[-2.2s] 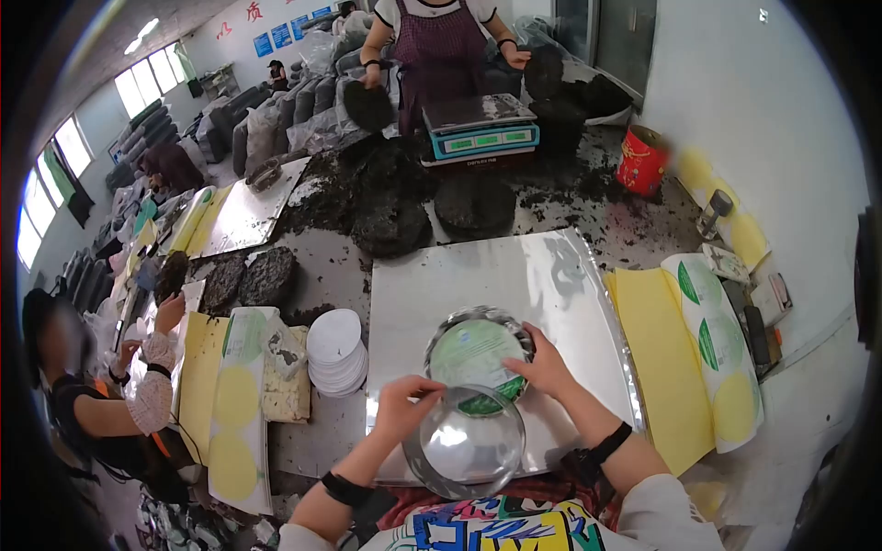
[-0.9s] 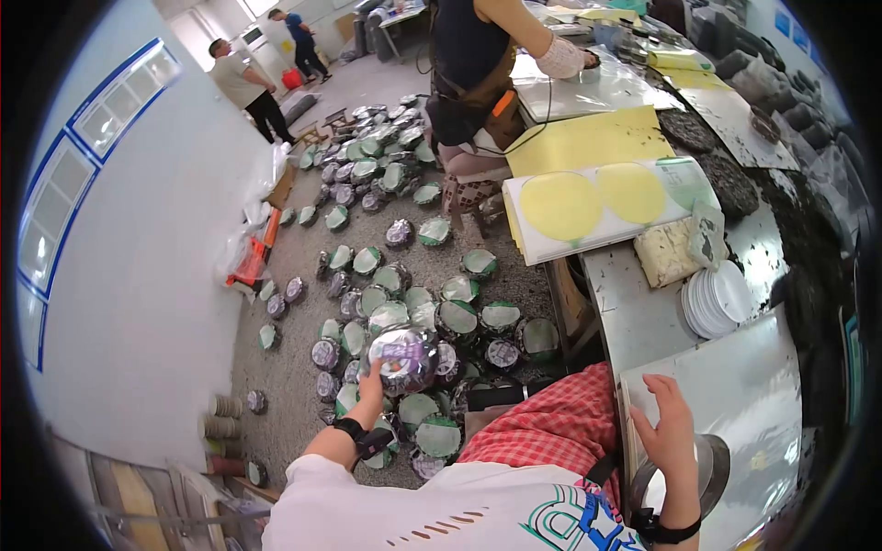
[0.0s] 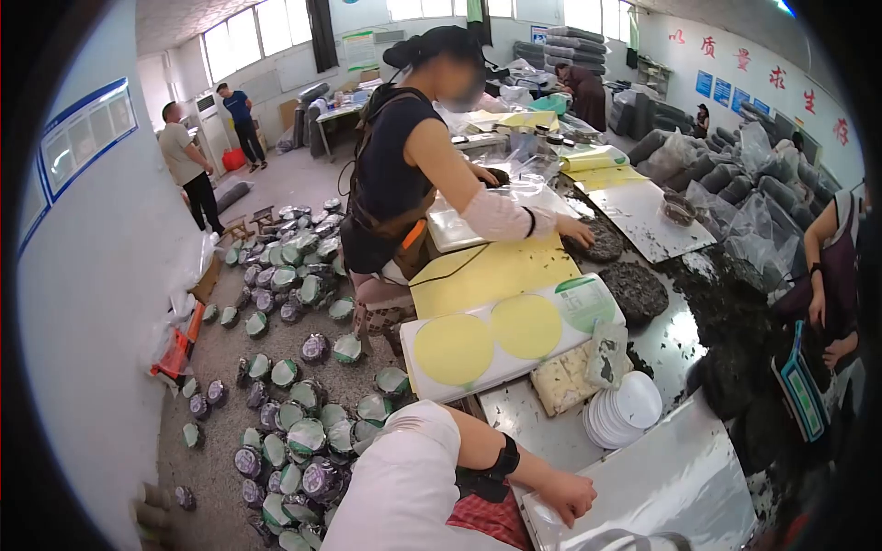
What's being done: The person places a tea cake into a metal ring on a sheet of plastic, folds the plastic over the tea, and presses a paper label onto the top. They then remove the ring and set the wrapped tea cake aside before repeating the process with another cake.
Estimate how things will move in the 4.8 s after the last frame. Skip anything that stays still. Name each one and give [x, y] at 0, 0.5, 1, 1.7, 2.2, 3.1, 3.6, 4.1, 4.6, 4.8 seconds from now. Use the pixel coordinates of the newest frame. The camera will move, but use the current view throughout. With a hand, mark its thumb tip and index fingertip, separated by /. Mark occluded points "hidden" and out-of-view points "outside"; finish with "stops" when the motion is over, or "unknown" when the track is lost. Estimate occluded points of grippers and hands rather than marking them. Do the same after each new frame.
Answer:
metal ring mold: [627, 543] [627, 543] outside [689, 524] [689, 524] [689, 524] hidden hidden hidden hidden
clear plastic sheet: [641, 500] [637, 495] [643, 518] [643, 511] [656, 523] stops
dark round tea cake: [765, 431] [765, 431] [765, 431] [765, 431] [765, 431] [726, 527] [694, 527] [673, 529] [691, 527] [692, 526]

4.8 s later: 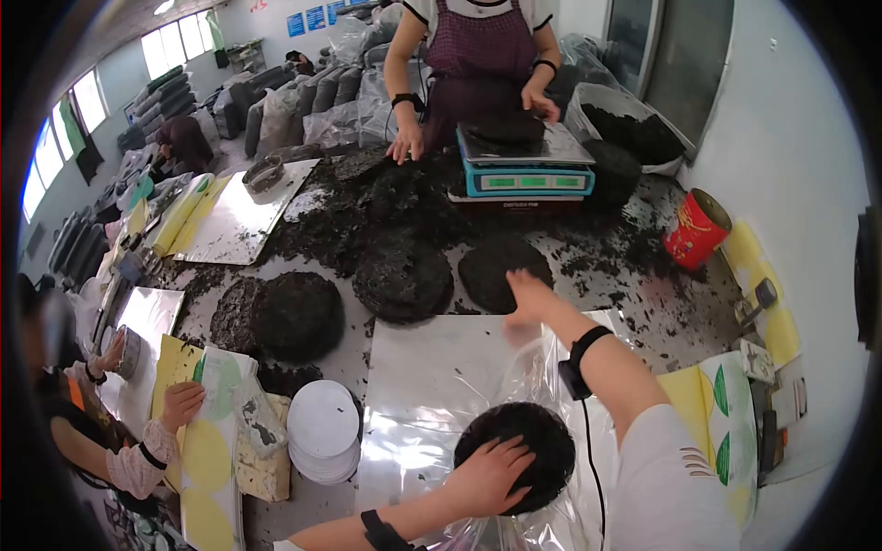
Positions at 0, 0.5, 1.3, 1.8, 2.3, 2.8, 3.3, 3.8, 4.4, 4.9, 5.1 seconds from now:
clear plastic sheet: [503, 441] [503, 441] [503, 441] [503, 441] [503, 441] [506, 453] [537, 449] [514, 442] [520, 477] stops
flat dark tea cake: [504, 274] [507, 271] [516, 468] [516, 458] [516, 456] [517, 471] [517, 506] [517, 506] [517, 506] [518, 492] [516, 486]
left hand: [529, 490]/[535, 454] [527, 491]/[535, 470] [484, 463]/[483, 427] [504, 497]/[517, 429] [487, 464]/[477, 430] [436, 528]/[435, 516] [543, 517]/[528, 507] [514, 533]/[511, 510] [492, 485]/[511, 479] [519, 501]/[532, 459] [519, 494]/[530, 459]
right hand: [512, 311]/[516, 272] [524, 289]/[557, 277] [571, 456]/[572, 430] [515, 486]/[516, 434] [512, 472]/[509, 428] [509, 495]/[509, 440] [627, 538]/[632, 508] [523, 494]/[520, 480] [509, 511]/[533, 473] [527, 501]/[533, 470] [521, 495]/[533, 464]

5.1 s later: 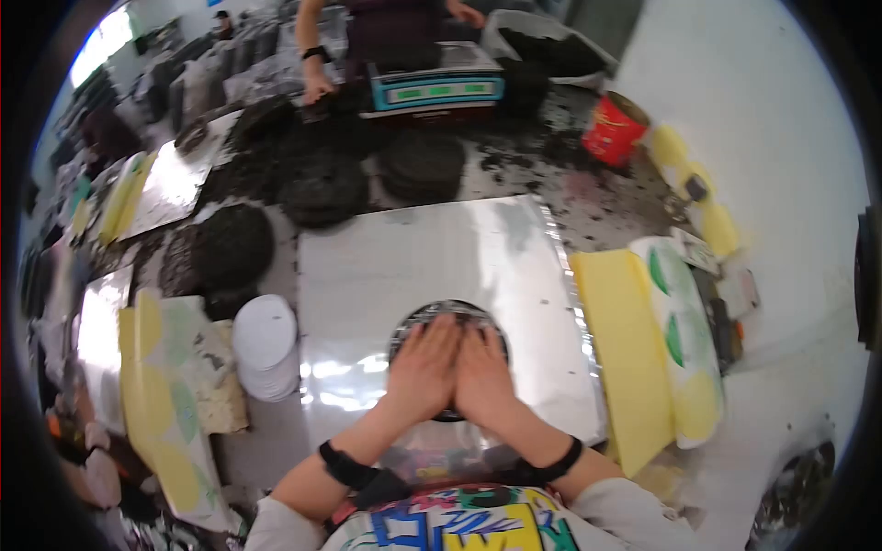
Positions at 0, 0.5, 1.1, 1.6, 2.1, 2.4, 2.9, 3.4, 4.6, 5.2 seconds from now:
metal ring mold: [449, 360] [449, 360] [449, 360] [449, 360] [462, 383] [311, 343] [420, 380] [476, 363] [443, 329] [443, 329]
round green label: hidden [686, 335] [468, 362] [449, 361] [461, 373] [451, 372] hidden hidden hidden hidden
clear plastic sheet: hidden hidden hidden hidden hidden hidden [436, 329] [436, 329] [436, 349] [436, 336]
left hand: [454, 368]/[456, 328] [453, 375]/[455, 332] [463, 381]/[464, 339] [443, 376]/[435, 324] [441, 332]/[441, 321] [248, 323]/[246, 315] [357, 360]/[361, 362] [357, 461]/[354, 455] [356, 458]/[348, 449] [283, 358]/[279, 355]
right hand: [458, 372]/[463, 336] [671, 347]/[683, 341] [486, 421]/[492, 352] [421, 394]/[409, 349] [422, 402]/[416, 362] [491, 330]/[502, 296] [347, 495]/[328, 477] [502, 371]/[498, 337] [475, 427]/[480, 389] [436, 231]/[435, 231]

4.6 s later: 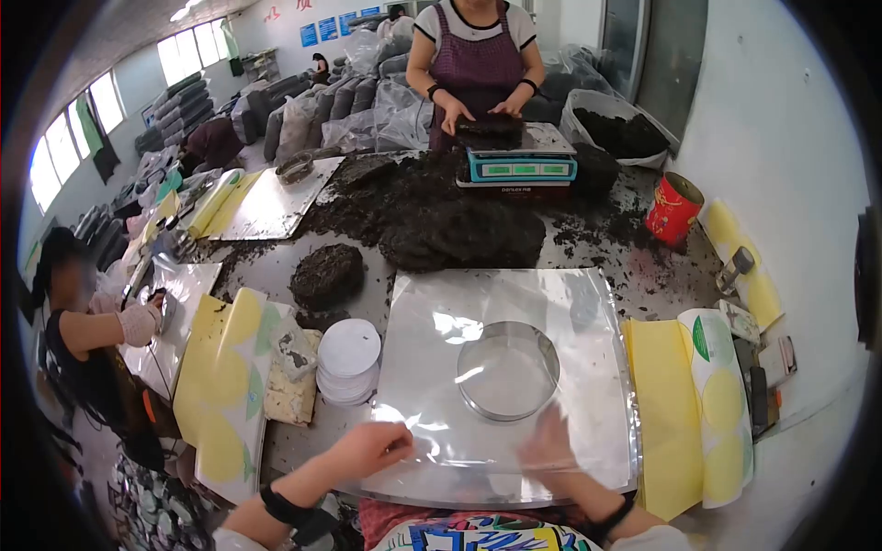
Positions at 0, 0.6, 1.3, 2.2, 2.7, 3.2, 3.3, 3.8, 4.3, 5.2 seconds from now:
white paper disc: [349, 347] [349, 345] [504, 361] hidden hidden hidden hidden hidden hidden hidden
dark round tea cake: [499, 231] [499, 231] [508, 264] [508, 363] [505, 377] [504, 374] [502, 372] hidden hidden hidden
flat dark tea cake: hidden hidden hidden [463, 227] [463, 227] [463, 227] [466, 232] [506, 371] stops
left hand: [416, 452]/[411, 445] [364, 370]/[361, 366] [496, 398]/[505, 383] [505, 405]/[511, 340] [488, 418]/[508, 358] [526, 394]/[511, 350] [524, 387]/[511, 349] [478, 371]/[478, 335] [499, 413]/[518, 348] [441, 302]/[448, 294]
right hand: [521, 455]/[531, 422] [515, 285]/[514, 287] [562, 286]/[561, 289] [530, 400]/[518, 341] [526, 387]/[511, 352] [476, 243]/[462, 224] [489, 225]/[475, 210] [547, 404]/[529, 383] [506, 412]/[508, 361] [504, 418]/[490, 358]

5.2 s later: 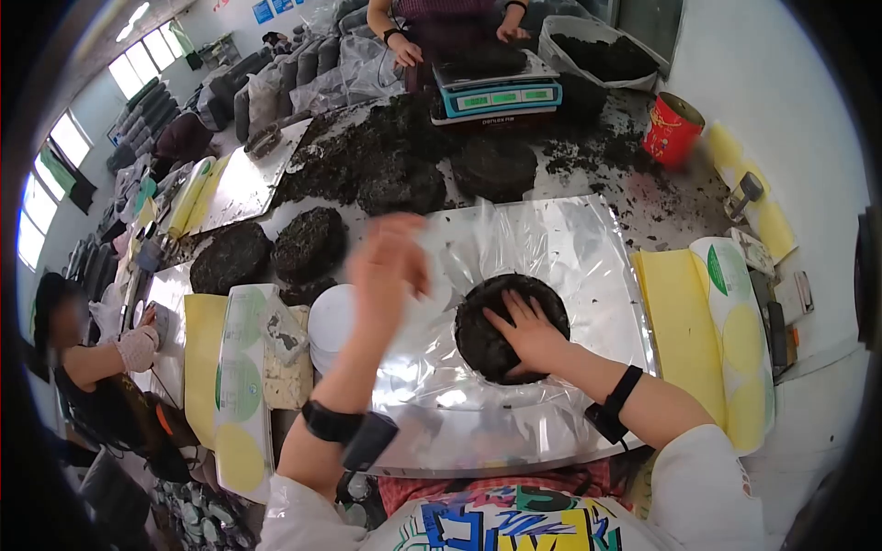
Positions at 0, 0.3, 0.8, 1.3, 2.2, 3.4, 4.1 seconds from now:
clear plastic sheet: [507, 331] [509, 332] [538, 308] [516, 305] [513, 338] [507, 332] [507, 332]
round green label: hidden hidden hidden hidden hidden [558, 314] [512, 329]
left hand: [418, 257]/[427, 247] [474, 409]/[484, 379] [537, 362]/[525, 359] [513, 377]/[512, 363] [511, 331]/[513, 299] [523, 343]/[526, 305] [515, 336]/[512, 295]
right hand: [513, 374]/[490, 310] [514, 361]/[491, 307] [630, 377]/[631, 365] [521, 350]/[511, 333] [515, 330]/[514, 313] [583, 353]/[594, 294] [492, 359]/[493, 310]

